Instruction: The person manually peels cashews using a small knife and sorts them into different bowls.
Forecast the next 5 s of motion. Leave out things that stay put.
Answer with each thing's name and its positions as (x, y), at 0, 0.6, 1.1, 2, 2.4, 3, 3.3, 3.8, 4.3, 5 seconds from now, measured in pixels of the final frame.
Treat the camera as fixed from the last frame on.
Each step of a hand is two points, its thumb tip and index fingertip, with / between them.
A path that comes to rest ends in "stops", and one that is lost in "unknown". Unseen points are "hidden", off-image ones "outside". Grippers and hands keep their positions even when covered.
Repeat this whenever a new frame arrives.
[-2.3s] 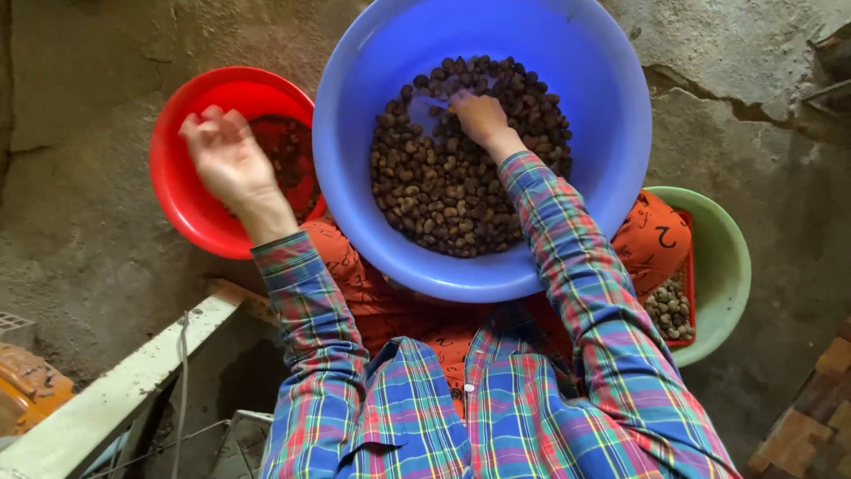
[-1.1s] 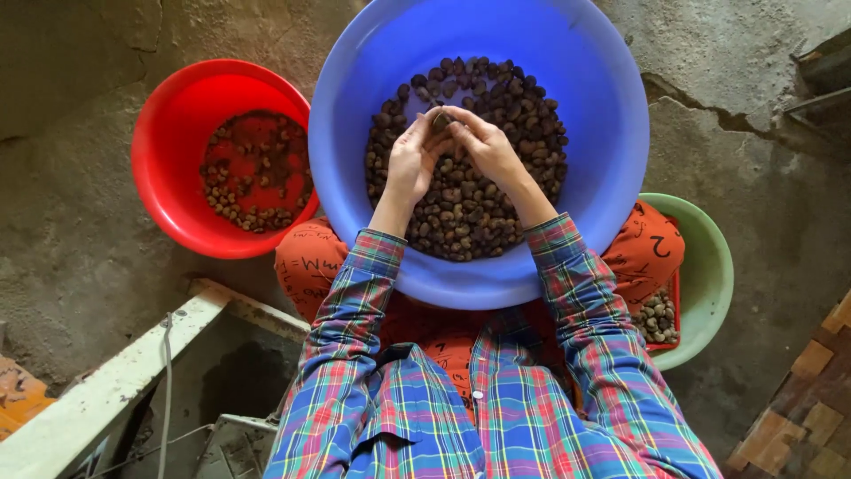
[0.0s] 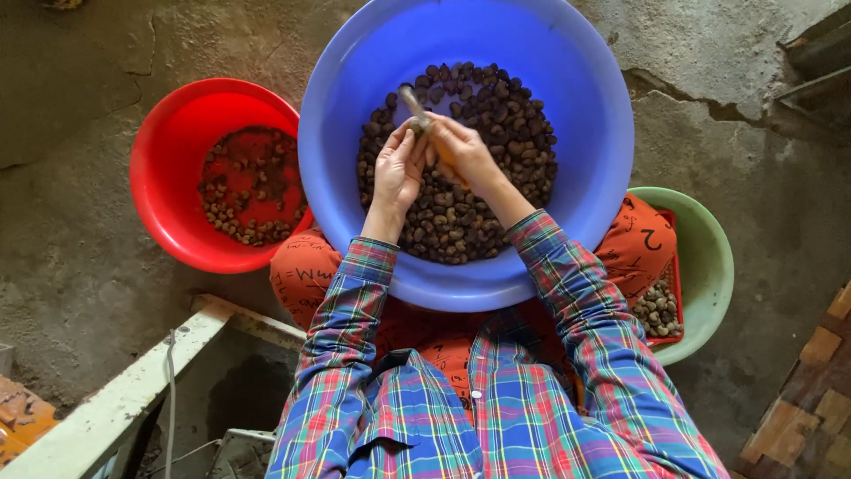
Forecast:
small knife with orange handle: (429, 129) (429, 137) (443, 115) (443, 133) (434, 139) (447, 127) (447, 121) (443, 129) (427, 154) (442, 115)
cashew nut: (418, 126) (420, 125) (427, 122) (425, 121) (420, 127) (422, 127) (425, 129) (423, 126) (182, 218) hidden
left hand: (412, 131)/(413, 120) (413, 131)/(414, 120) (417, 127)/(419, 115) (425, 134)/(401, 104) (425, 136)/(400, 102) (422, 137)/(390, 104) (424, 138)/(392, 104) (420, 135)/(389, 105) (209, 144)/(200, 150) (416, 135)/(418, 122)
right hand: (439, 124)/(425, 109) (437, 129)/(427, 114) (453, 116)/(436, 111) (446, 123)/(433, 106) (439, 132)/(423, 116) (453, 121)/(434, 120) (456, 116)/(437, 113) (449, 120)/(436, 108) (444, 158)/(435, 148) (427, 122)/(425, 114)

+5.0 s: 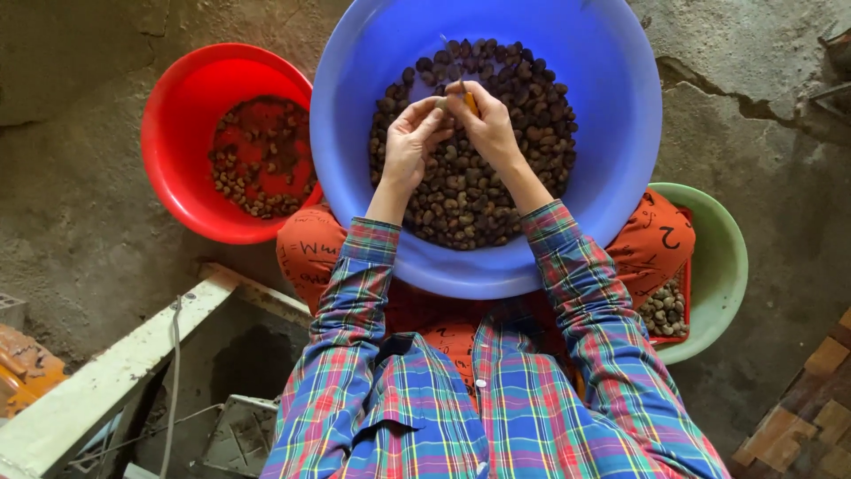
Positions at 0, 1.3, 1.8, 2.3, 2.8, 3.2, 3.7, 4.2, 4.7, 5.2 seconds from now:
small knife with orange handle: (465, 93) (454, 114) (456, 114) (454, 121) (465, 109) (460, 114) (461, 115) (454, 122) (466, 112) (459, 122)
left hand: (436, 114)/(439, 101) (420, 109)/(424, 94) (428, 111)/(431, 95) (434, 114)/(424, 91) (433, 114)/(419, 85) (425, 111)/(420, 87) (427, 112)/(420, 87) (429, 116)/(403, 77) (422, 112)/(415, 80) (434, 119)/(403, 77)
right hand: (449, 100)/(447, 91) (463, 106)/(447, 89) (466, 103)/(449, 90) (463, 110)/(450, 93) (479, 99)/(459, 89) (473, 105)/(454, 88) (476, 101)/(457, 90) (462, 112)/(443, 94) (477, 98)/(452, 91) (464, 112)/(448, 99)

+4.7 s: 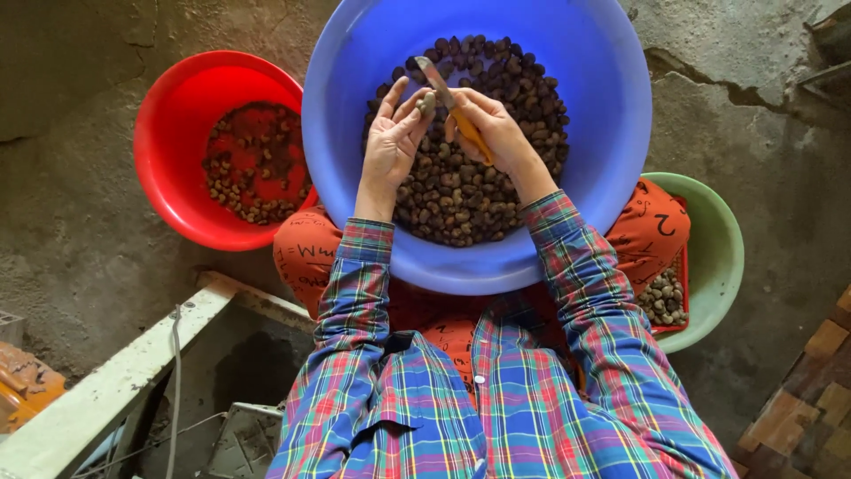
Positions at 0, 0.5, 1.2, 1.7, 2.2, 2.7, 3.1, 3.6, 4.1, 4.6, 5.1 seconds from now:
small knife with orange handle: (453, 109) (447, 120) (434, 152) (464, 92) (456, 106) (444, 120) (454, 107) (440, 115) (448, 113) (450, 107) (455, 102)
cashew nut: (427, 104) (427, 109) (248, 176) hidden hidden hidden hidden hidden hidden hidden hidden
cashew nut: hidden hidden hidden (439, 110) (430, 102) (427, 100) (425, 100) (425, 103) (432, 105) (423, 97) (431, 97)
left hand: (410, 111)/(403, 79) (423, 117)/(390, 76) (263, 110)/(255, 104) (438, 123)/(438, 100) (423, 112)/(422, 91) (416, 111)/(419, 94) (410, 103)/(423, 94) (416, 104)/(423, 94) (419, 109)/(427, 94) (416, 108)/(424, 90) (423, 110)/(433, 94)
right hand: (464, 94)/(438, 89) (452, 109)/(436, 97) (445, 160)/(442, 142) (446, 103)/(446, 103) (468, 94)/(448, 84) (453, 110)/(440, 87) (468, 95)/(449, 86) (448, 108)/(435, 89) (457, 100)/(442, 87) (455, 95)/(437, 80) (464, 89)/(442, 89)

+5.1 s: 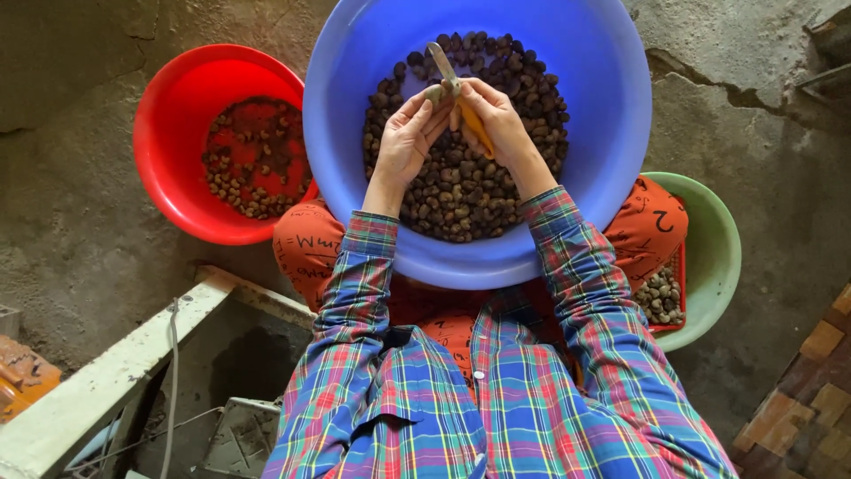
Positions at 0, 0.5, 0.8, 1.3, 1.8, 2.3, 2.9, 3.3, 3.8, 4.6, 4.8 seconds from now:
small knife with orange handle: (459, 97) (469, 105) (455, 123) (463, 93) (455, 116) (447, 115) (442, 116) (443, 113) (443, 109) (451, 118) (463, 112)
cashew nut: (435, 92) (261, 84) (262, 181) hidden hidden hidden hidden hidden hidden hidden hidden
cashew nut: hidden hidden hidden (446, 104) (435, 95) (433, 102) (425, 103) (428, 102) (429, 104) (437, 107) (443, 111)
left hand: (426, 105)/(437, 89) (261, 101)/(254, 79) (280, 94)/(266, 65) (439, 112)/(441, 91) (425, 103)/(423, 84) (423, 102)/(431, 90) (412, 99)/(423, 98) (415, 100)/(423, 99) (417, 100)/(424, 93) (431, 117)/(414, 79) (434, 119)/(421, 83)
right hand: (468, 84)/(446, 84) (468, 117)/(471, 103) (464, 130)/(465, 121) (468, 88)/(450, 81) (459, 103)/(445, 85) (455, 103)/(441, 85) (450, 103)/(438, 88) (452, 102)/(438, 90) (451, 103)/(435, 95) (456, 110)/(440, 96) (467, 98)/(450, 105)

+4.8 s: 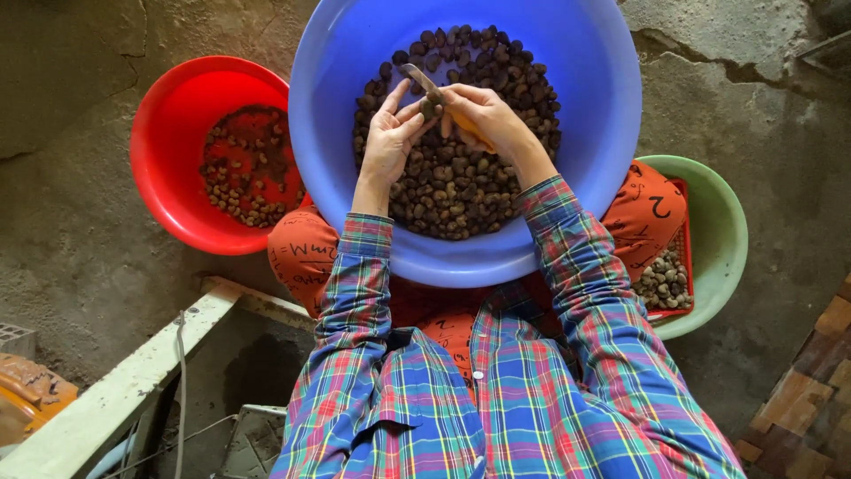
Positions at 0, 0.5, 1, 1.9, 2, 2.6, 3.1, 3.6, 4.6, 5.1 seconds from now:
cashew nut: (428, 108) (429, 107) (232, 151) hidden hidden hidden hidden hidden hidden hidden
cashew nut: hidden hidden hidden (421, 94) (425, 91) (429, 94) (445, 98) (437, 97) (437, 93) (431, 91)
left hand: (419, 116)/(404, 81) (420, 115)/(420, 84) (240, 109)/(229, 114) (417, 99)/(417, 85) (420, 103)/(419, 86) (420, 101)/(424, 85) (429, 100)/(432, 84) (428, 105)/(427, 86) (435, 104)/(431, 79) (429, 98)/(427, 79)
right hand: (447, 93)/(432, 101) (453, 86)/(438, 79) (457, 116)/(455, 117) (452, 104)/(433, 96) (442, 110)/(433, 92) (452, 111)/(442, 88) (466, 93)/(452, 78) (459, 102)/(445, 80) (465, 87)/(448, 81) (455, 97)/(441, 83)

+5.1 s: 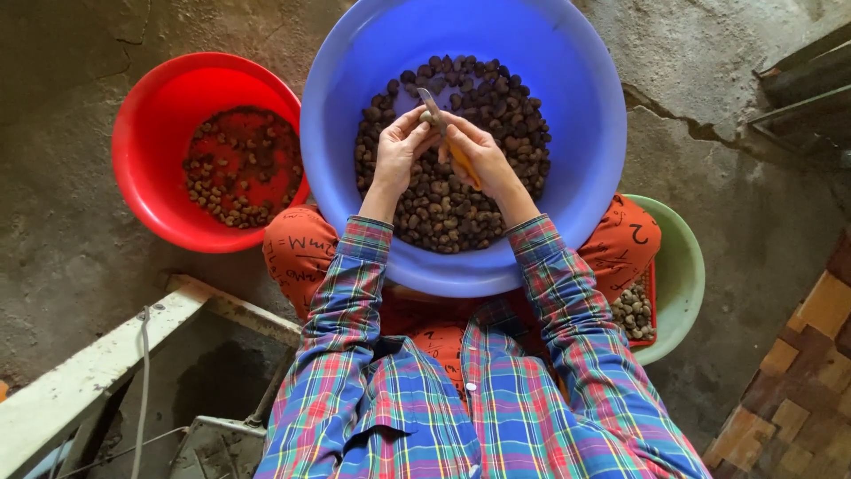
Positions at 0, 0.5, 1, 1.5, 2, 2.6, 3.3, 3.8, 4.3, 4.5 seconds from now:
small knife with orange handle: (445, 134) (455, 124) (450, 133) (448, 133) (449, 134) (466, 107) (458, 101) (441, 110) (435, 127) (433, 131)
cashew nut: (429, 117) (433, 119) (435, 119) (432, 124) (430, 121) (354, 83) hidden hidden hidden hidden
cashew nut: hidden hidden hidden hidden hidden hidden (434, 114) (417, 125) (412, 117) (409, 117)
left hand: (427, 123)/(427, 105) (427, 122)/(430, 107) (426, 123)/(434, 117) (423, 119)/(437, 119) (416, 117)/(431, 118) (344, 95)/(358, 81) (410, 113)/(416, 95) (411, 124)/(411, 105) (404, 121)/(405, 106) (403, 122)/(401, 109)
right hand: (454, 126)/(441, 110) (466, 117)/(450, 109) (460, 123)/(444, 109) (459, 123)/(442, 108) (461, 125)/(443, 109) (465, 102)/(452, 100) (443, 108)/(441, 108) (447, 113)/(436, 100) (447, 115)/(428, 109) (442, 119)/(426, 109)

